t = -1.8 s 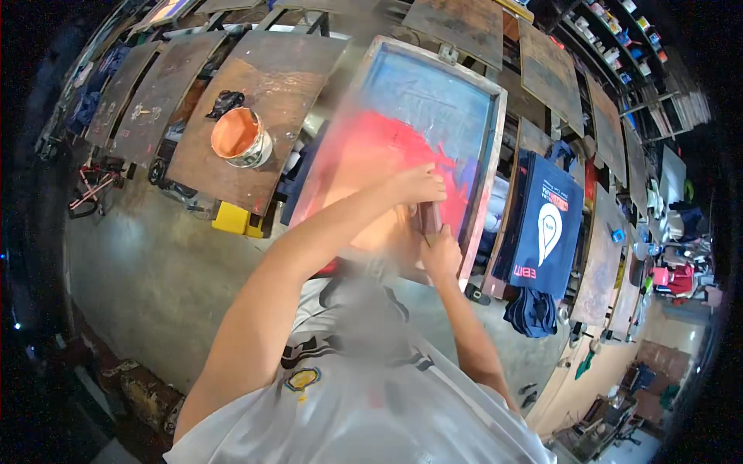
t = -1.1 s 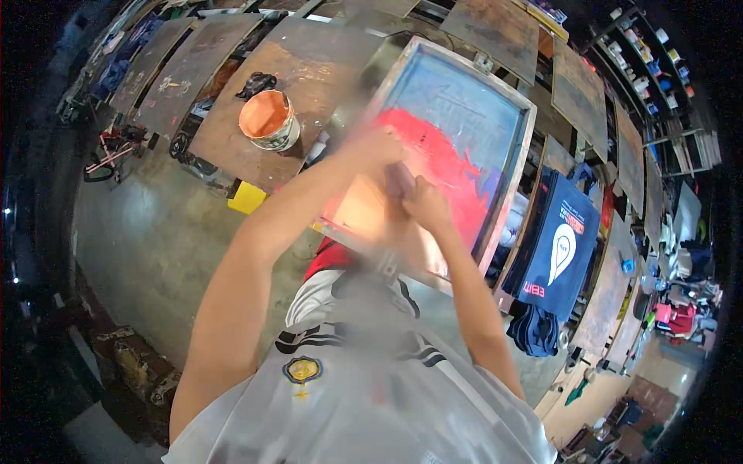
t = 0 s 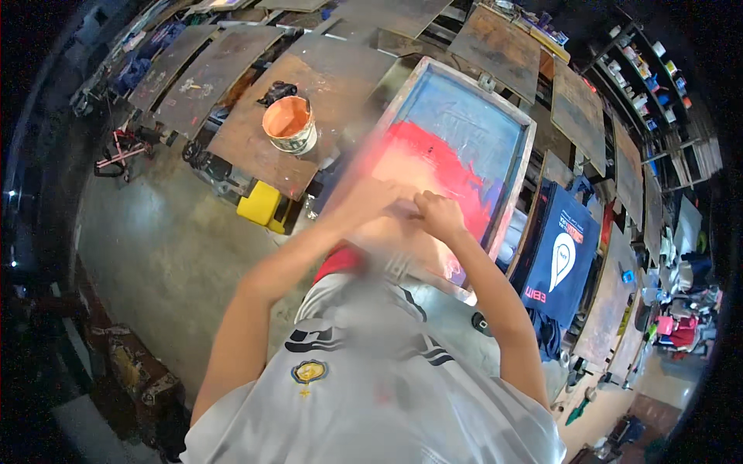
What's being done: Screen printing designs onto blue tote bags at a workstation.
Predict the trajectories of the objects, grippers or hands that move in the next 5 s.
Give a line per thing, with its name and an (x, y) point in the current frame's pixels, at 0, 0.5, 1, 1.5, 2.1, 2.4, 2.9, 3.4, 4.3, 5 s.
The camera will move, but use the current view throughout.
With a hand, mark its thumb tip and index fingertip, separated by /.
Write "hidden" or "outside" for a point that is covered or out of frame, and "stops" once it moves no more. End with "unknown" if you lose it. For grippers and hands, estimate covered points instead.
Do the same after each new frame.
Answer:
wooden squeegee: (403, 209) (400, 240) (381, 215) (382, 212) (384, 211) (372, 233) (395, 197) (461, 238) (398, 185) (443, 212)
left hand: (392, 214)/(394, 195) (386, 242)/(389, 235) (368, 202)/(373, 194) (367, 202)/(376, 193) (367, 200)/(377, 191) (352, 226)/(360, 218) (375, 194)/(387, 182) (453, 219)/(470, 218) (386, 178)/(403, 167) (436, 200)/(455, 195)
right hand: (416, 220)/(420, 203) (417, 252)/(419, 244) (399, 220)/(401, 218) (396, 220)/(399, 215) (396, 221)/(400, 213) (382, 247)/(386, 238) (409, 212)/(412, 206) (456, 254)/(467, 254) (399, 205)/(413, 198) (430, 227)/(449, 229)

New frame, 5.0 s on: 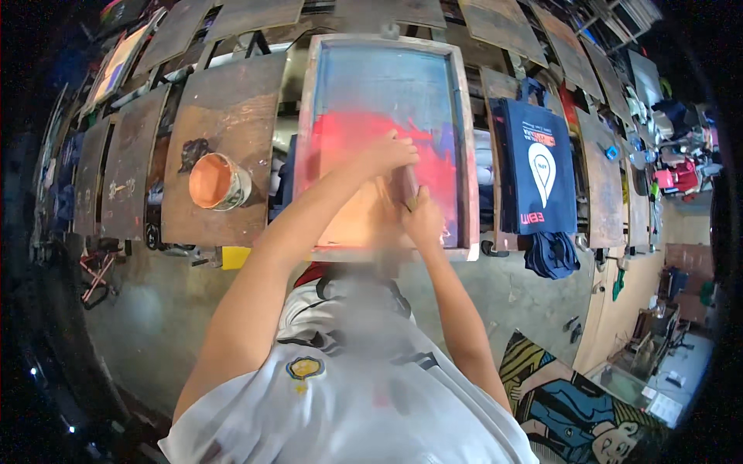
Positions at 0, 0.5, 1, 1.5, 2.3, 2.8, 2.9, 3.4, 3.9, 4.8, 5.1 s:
wooden squeegee: (405, 183) (345, 173) (430, 200) (429, 197) (348, 178) (366, 163) (349, 175) (361, 179) (398, 188) (368, 182) (359, 189)
left hand: (394, 174)/(409, 162) (333, 186)/(322, 163) (410, 194)/(429, 177) (411, 189)/(434, 178) (340, 188)/(329, 166) (361, 173)/(355, 143) (349, 184)/(336, 156) (359, 187)/(349, 161) (382, 188)/(392, 168) (358, 195)/(358, 165) (348, 203)/(336, 180)
right hand: (400, 204)/(419, 197) (358, 174)/(363, 157) (432, 219)/(447, 214) (416, 219)/(437, 222) (366, 187)/(372, 166) (381, 176)/(390, 160) (367, 184)/(374, 167) (380, 191)/(387, 169) (404, 210)/(425, 200) (379, 200)/(396, 183) (371, 194)/(383, 173)

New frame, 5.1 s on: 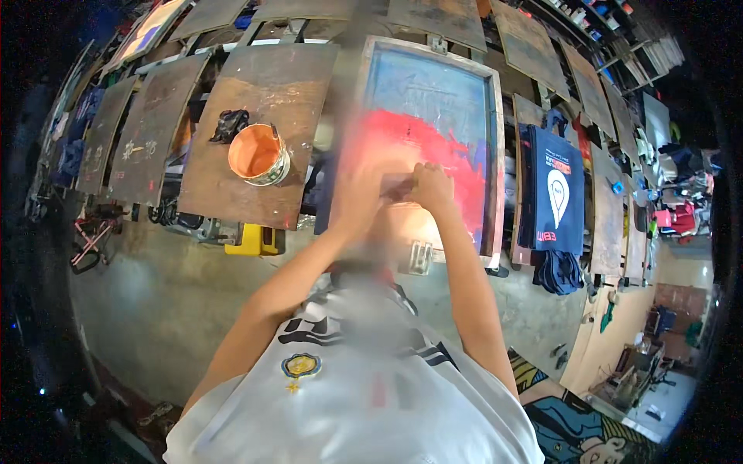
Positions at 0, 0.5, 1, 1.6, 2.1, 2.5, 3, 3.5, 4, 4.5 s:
wooden squeegee: (397, 187) (376, 202) (387, 220) (396, 163) (391, 234) (389, 185) (390, 218) (381, 176) (372, 178) (347, 196)
left hand: (386, 199)/(379, 174) (368, 208)/(364, 182) (374, 228)/(378, 201) (371, 169)/(375, 146) (357, 242)/(357, 225) (365, 191)/(362, 171) (356, 228)/(361, 212) (364, 177)/(354, 151) (356, 220)/(348, 198) (348, 242)/(350, 209)
right hand: (407, 194)/(420, 176) (391, 209)/(405, 190) (404, 233)/(417, 213) (410, 170)/(418, 155) (395, 241)/(401, 236) (398, 186)/(400, 177) (396, 225)/(403, 219) (398, 176)/(406, 172) (370, 202)/(393, 203) (339, 199)/(371, 185)

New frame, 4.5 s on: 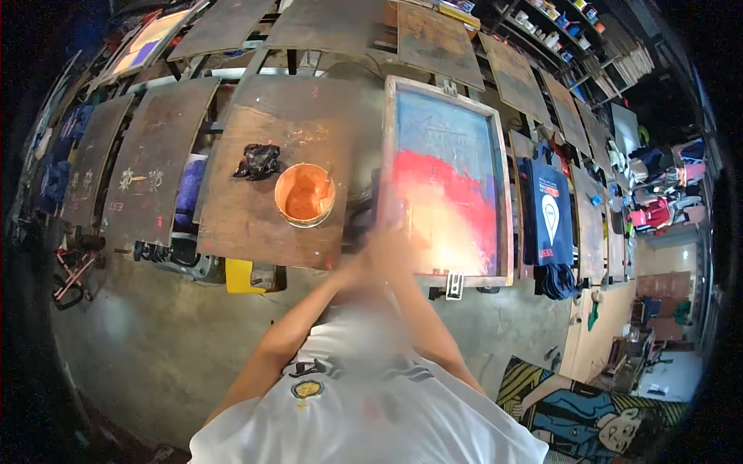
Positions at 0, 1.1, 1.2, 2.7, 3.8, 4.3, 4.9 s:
wooden squeegee: (388, 234) (423, 231) stops
left hand: (383, 277)/(378, 245) (380, 269)/(365, 256) (378, 269)/(363, 257) (367, 265)/(359, 256) (368, 266)/(356, 252) (365, 262)/(352, 249) (326, 250)/(344, 259)
right hand: (369, 236)/(399, 222) (495, 256)/(511, 243) (495, 255)/(511, 241) (491, 256)/(501, 240) (499, 257)/(507, 243) (506, 253)/(512, 242) (507, 253)/(517, 236)

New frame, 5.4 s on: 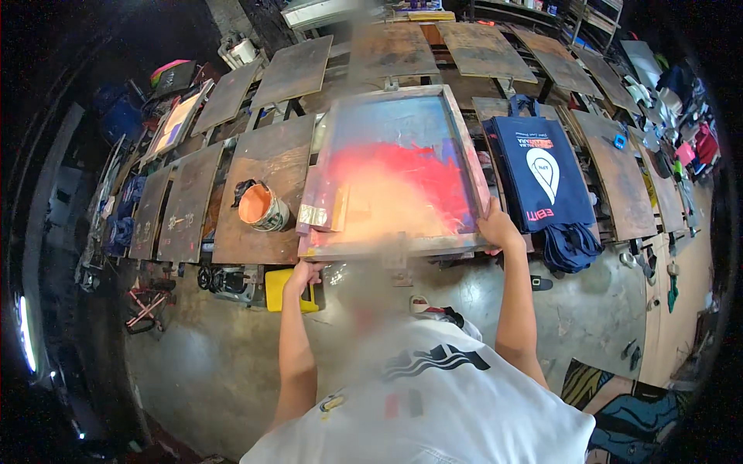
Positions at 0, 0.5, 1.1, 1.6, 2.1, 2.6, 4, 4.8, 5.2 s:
wooden printing screen with blue and red mesh: (392, 164) (394, 162) (400, 170) (402, 164) (404, 163) (400, 143) (185, 342) (148, 348) (139, 328)
left hand: (309, 251)/(325, 259) (333, 286)/(336, 283) (315, 252)/(328, 260) (311, 229)/(332, 236) (314, 227)/(323, 234) (315, 224)/(331, 229) (241, 422)/(244, 413) (202, 416)/(202, 410) (184, 400)/(185, 395)
right hand: (482, 220)/(493, 196) (488, 216)/(497, 194) (481, 228)/(494, 211) (476, 217)/(492, 216) (479, 219)/(490, 224) (485, 209)/(496, 215) (263, 314)/(275, 301) (186, 318)/(190, 310) (176, 306)/(181, 299)

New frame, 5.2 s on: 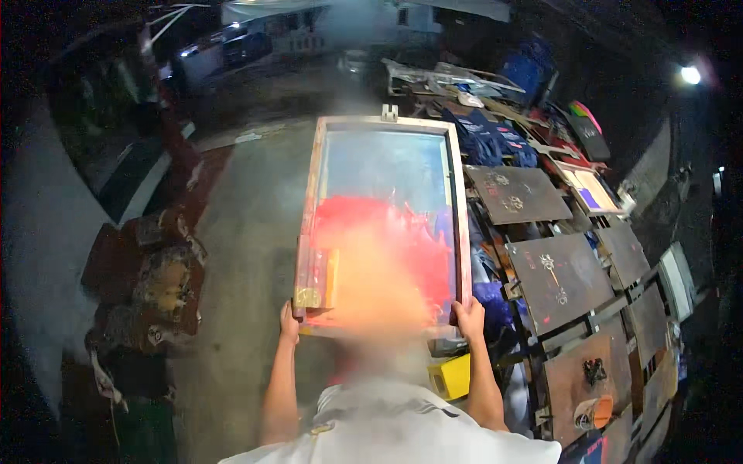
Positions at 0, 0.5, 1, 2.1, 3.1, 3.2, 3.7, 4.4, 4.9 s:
wooden printing screen with blue and red mesh: (384, 220) (418, 197) (429, 205) (441, 218) (425, 224) stops
left hand: (287, 300)/(294, 296) (317, 233)/(327, 236) (332, 209)/(341, 213) (359, 178)/(365, 195) (327, 203)/(331, 201) (322, 210)/(331, 208) (317, 253)/(324, 257) (258, 334)/(264, 334) (307, 417)/(313, 417)
right hand: (455, 302)/(462, 304) (456, 277)/(465, 283) (435, 280)/(442, 289) (415, 288)/(423, 307) (389, 296)/(396, 310) (391, 294)/(398, 308) (386, 292)/(402, 296) (336, 341)/(349, 342) (350, 460)/(354, 460)

